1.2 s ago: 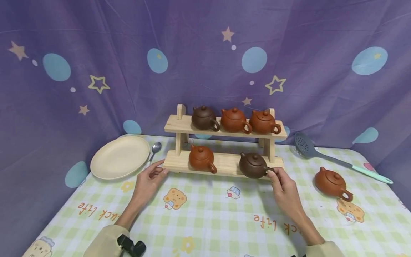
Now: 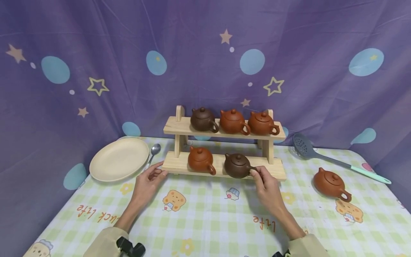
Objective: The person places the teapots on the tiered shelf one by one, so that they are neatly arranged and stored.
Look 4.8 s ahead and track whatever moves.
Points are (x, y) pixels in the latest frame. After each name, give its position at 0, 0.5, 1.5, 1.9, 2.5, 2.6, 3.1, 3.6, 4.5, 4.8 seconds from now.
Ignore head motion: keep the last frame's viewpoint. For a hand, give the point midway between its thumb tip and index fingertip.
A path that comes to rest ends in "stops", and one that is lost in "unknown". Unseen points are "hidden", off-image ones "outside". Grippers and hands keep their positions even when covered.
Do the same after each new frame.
right hand: (246, 172) (242, 172) (237, 171) (236, 171) (240, 170) (241, 170) (250, 171) (261, 173) (285, 177) (292, 178)

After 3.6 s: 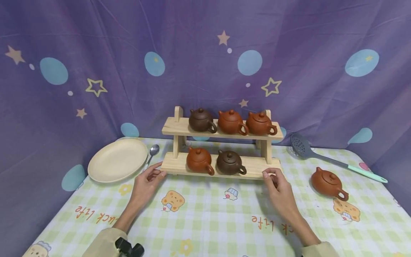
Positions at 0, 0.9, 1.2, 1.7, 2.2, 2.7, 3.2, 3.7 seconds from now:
right hand: (259, 173) (283, 177) (290, 178) (305, 181) (327, 187) (340, 191) (347, 192) (340, 192)

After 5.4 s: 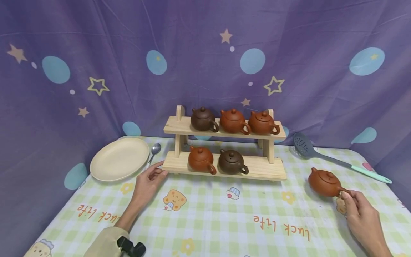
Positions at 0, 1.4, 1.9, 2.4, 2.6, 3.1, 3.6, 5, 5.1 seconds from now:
reddish-brown clay teapot: (325, 183) (311, 178) (301, 176) (293, 174) (289, 173) (281, 171) (273, 170) (262, 165) (262, 165)
right hand: (340, 192) (326, 187) (314, 184) (306, 182) (302, 181) (293, 179) (285, 177) (271, 173) (271, 173)

